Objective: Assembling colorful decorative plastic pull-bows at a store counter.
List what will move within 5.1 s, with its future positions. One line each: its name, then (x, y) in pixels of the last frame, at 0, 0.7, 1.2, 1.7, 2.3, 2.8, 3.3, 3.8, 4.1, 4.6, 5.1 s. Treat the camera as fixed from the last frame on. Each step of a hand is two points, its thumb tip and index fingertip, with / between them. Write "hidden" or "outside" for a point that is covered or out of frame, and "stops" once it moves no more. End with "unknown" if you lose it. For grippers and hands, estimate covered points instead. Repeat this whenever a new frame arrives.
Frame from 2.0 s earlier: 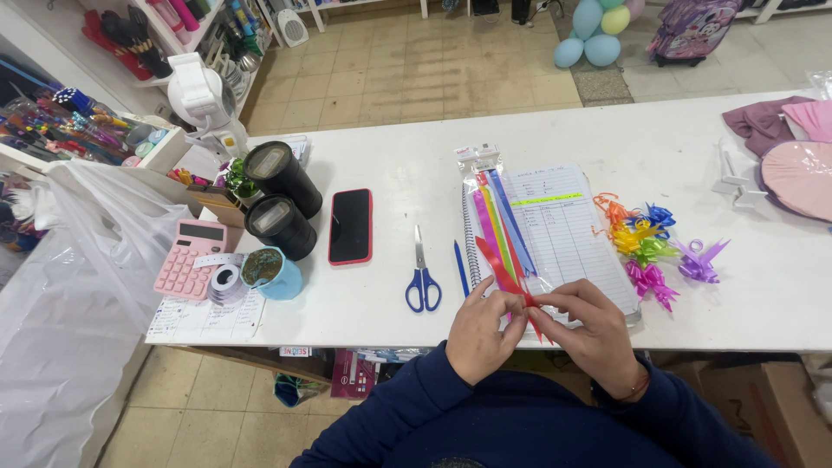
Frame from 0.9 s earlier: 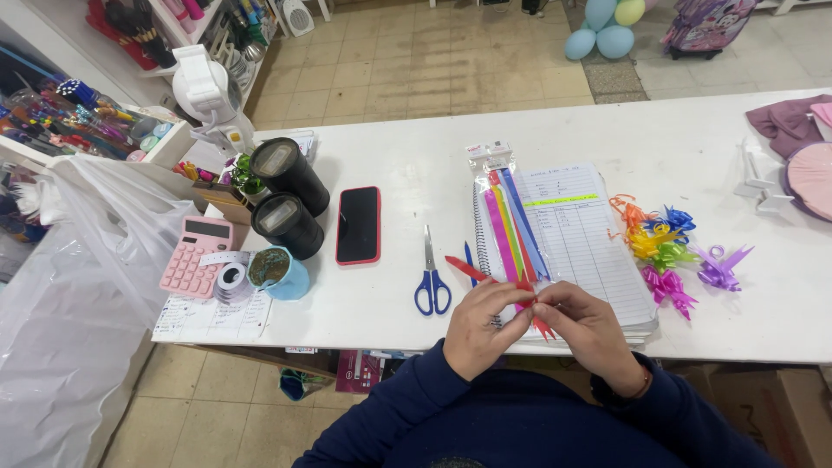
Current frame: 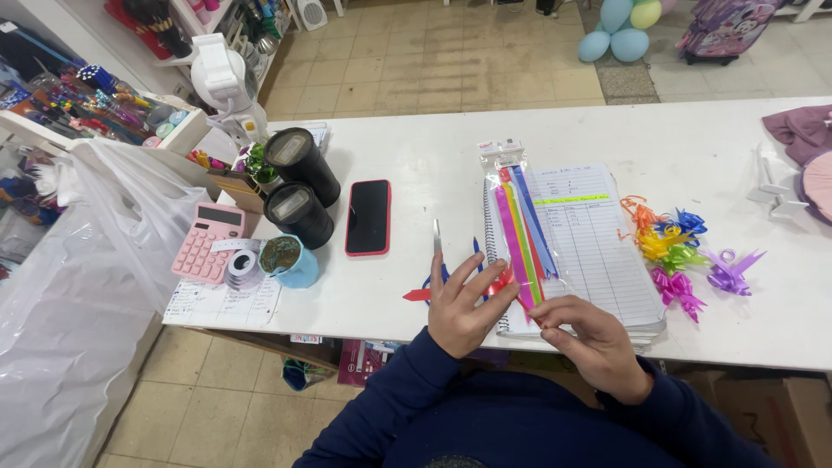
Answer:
red pull-bow ribbon: (499, 279) (483, 264) (464, 255) (456, 246) (494, 295) (511, 313) (520, 324) (516, 306) (511, 302) (512, 319) (495, 343)
left hand: (508, 301)/(514, 289) (492, 286)/(492, 276) (474, 270)/(473, 260) (465, 263)/(464, 254) (485, 279)/(496, 278) (506, 315)/(507, 304) (514, 312)/(512, 305) (512, 313)/(509, 302) (500, 306)/(497, 298) (501, 314)/(510, 311) (505, 315)/(513, 309)
right hand: (546, 333)/(544, 326) (568, 340)/(563, 336) (597, 352)/(594, 347) (590, 363)/(589, 358) (549, 287)/(539, 271) (514, 304)/(512, 294) (522, 298)/(519, 295) (529, 293)/(528, 286) (530, 294)/(533, 285) (525, 310)/(522, 297) (519, 321)/(517, 304)

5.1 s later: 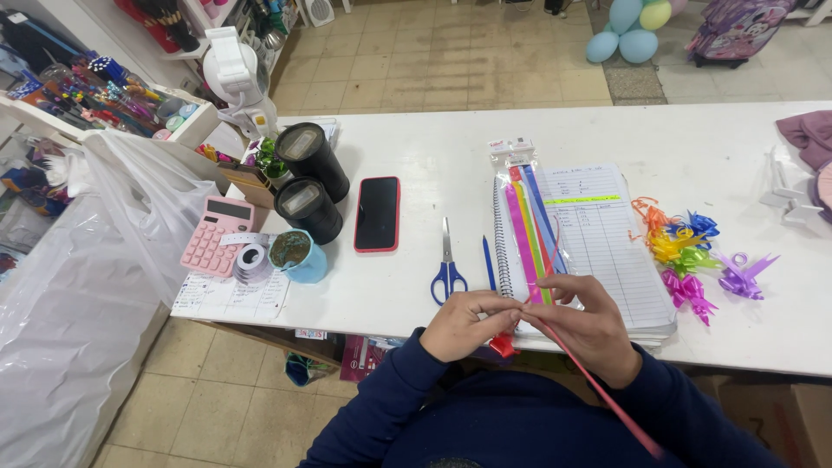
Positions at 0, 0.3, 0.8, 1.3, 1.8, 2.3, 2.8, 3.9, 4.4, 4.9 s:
red pull-bow ribbon: (503, 342) (506, 353) (502, 314) (512, 322) (509, 321) (511, 311) (516, 325) (503, 325) (500, 328) (503, 316)
left hand: (514, 315)/(522, 308) (516, 323)/(529, 324) (500, 287)/(508, 284) (510, 307)/(519, 299) (499, 291)/(508, 288) (510, 304)/(516, 294) (509, 309)/(517, 297) (502, 308)/(508, 296) (498, 306)/(502, 297) (500, 296)/(505, 287)
right hand: (529, 320)/(527, 304) (529, 320)/(525, 303) (528, 309)/(524, 303) (518, 309)/(509, 304) (524, 304)/(516, 305) (515, 305)/(510, 288) (521, 303)/(514, 304) (514, 309)/(500, 306) (520, 304)/(515, 300) (519, 306)/(509, 311)

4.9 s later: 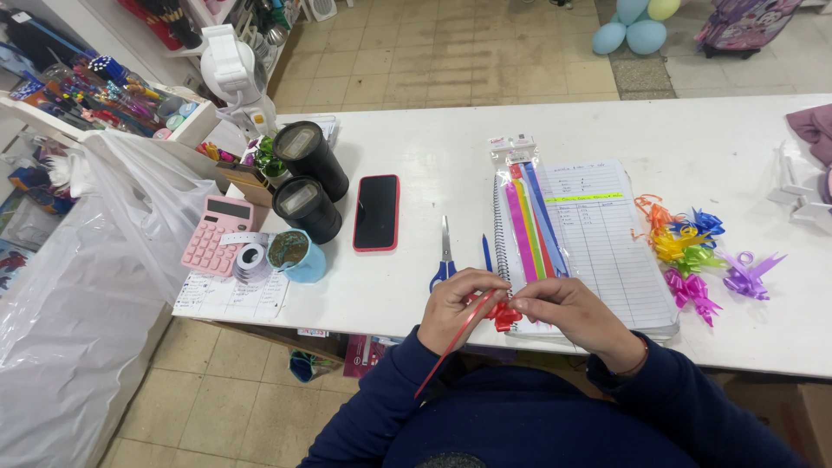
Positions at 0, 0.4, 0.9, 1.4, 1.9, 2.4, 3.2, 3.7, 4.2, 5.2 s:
red pull-bow ribbon: (504, 316) (507, 307) (511, 310) (509, 311) (507, 311) (522, 324) (510, 316) (507, 322) (504, 319) (482, 301)
left hand: (502, 296)/(506, 287) (504, 303)/(510, 292) (501, 304)/(512, 293) (502, 303)/(513, 294) (508, 306)/(514, 295) (500, 307)/(505, 296) (503, 306)/(508, 295) (497, 303)/(501, 295) (492, 301)/(494, 290) (471, 291)/(476, 281)
right hand: (521, 305)/(511, 311) (515, 306)/(511, 307) (516, 303)/(511, 284) (516, 304)/(522, 293) (517, 298)/(506, 272) (522, 300)/(519, 300) (516, 301)/(511, 288) (519, 307)/(517, 307) (519, 307)/(514, 308) (552, 280)/(545, 266)

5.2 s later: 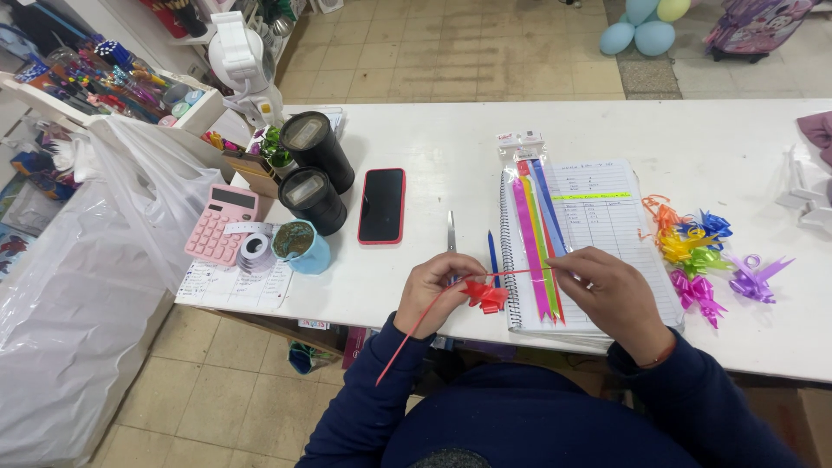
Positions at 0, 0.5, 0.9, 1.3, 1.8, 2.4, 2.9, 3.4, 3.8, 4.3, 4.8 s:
red pull-bow ribbon: (486, 296) (508, 296) (507, 292) (513, 281) (492, 267) (452, 237) (411, 189) (436, 209) stops
left hand: (475, 286)/(480, 276) (498, 287)/(499, 275) (495, 291)/(496, 280) (490, 293)/(488, 286) (464, 279)/(464, 274) (435, 230)/(436, 225) (430, 241)/(442, 207) (530, 282)/(533, 267) (512, 250)/(510, 220) (555, 277)/(548, 250) (550, 272)/(547, 254)
right hand: (557, 276)/(549, 262) (533, 284)/(524, 260) (525, 287)/(517, 277) (540, 278)/(533, 267) (540, 274)/(532, 260) (518, 230)/(507, 222) (565, 276)/(557, 251) (582, 318)/(578, 296) (576, 307)/(575, 277) (570, 296)/(566, 268) (567, 290)/(566, 263)

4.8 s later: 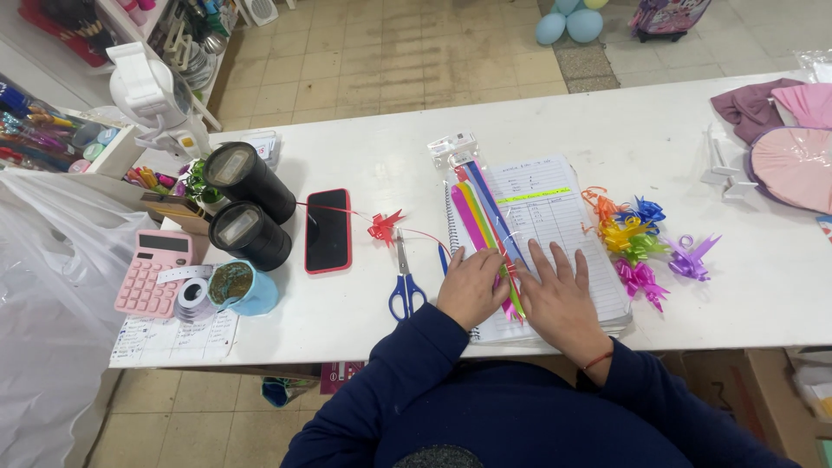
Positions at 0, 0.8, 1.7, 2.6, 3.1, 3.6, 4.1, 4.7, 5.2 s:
blue pull-bow ribbon: (498, 218) (498, 218) (498, 218) (511, 265) (433, 284) (509, 333) (507, 333) (477, 349) (468, 358)
left hand: (506, 277)/(500, 259) (505, 283)/(503, 258) (506, 283)/(501, 262) (501, 279)/(502, 267) (387, 262)/(369, 245) (505, 306)/(495, 275) (494, 300)/(489, 286) (484, 310)/(489, 296) (491, 321)/(498, 300)
right hand: (524, 292)/(520, 265) (524, 290)/(529, 283) (529, 292)/(529, 288) (513, 294)/(513, 271) (518, 290)/(516, 266) (513, 298)/(514, 277) (517, 313)/(519, 304) (497, 346)/(494, 335) (498, 320)/(498, 298)

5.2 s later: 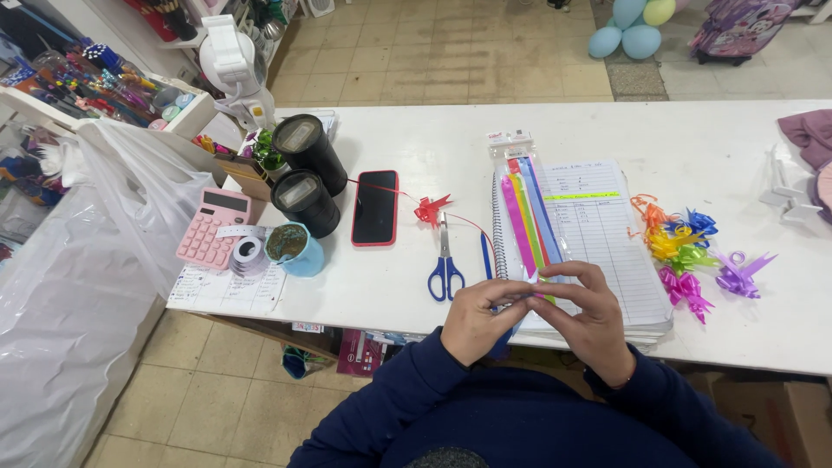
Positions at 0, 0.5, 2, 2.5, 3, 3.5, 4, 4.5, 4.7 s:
blue pull-bow ribbon: (504, 331) (506, 287) (527, 300) (553, 286) (527, 299) (527, 312) (517, 322) (512, 313) (510, 317)
left hand: (527, 307)/(535, 287) (525, 304)/(528, 290) (521, 288)/(527, 290) (532, 312)/(534, 299) (525, 301)/(525, 291) (531, 335)/(532, 325) (519, 298)/(525, 293) (513, 297)/(514, 292) (511, 298)/(511, 295)
right hand: (533, 307)/(536, 285) (532, 309)/(536, 296) (561, 293)/(555, 283) (538, 303)/(539, 300) (544, 289)/(539, 290) (539, 303)/(550, 301) (539, 304)/(542, 292) (537, 301)/(536, 289) (532, 296)/(531, 289)

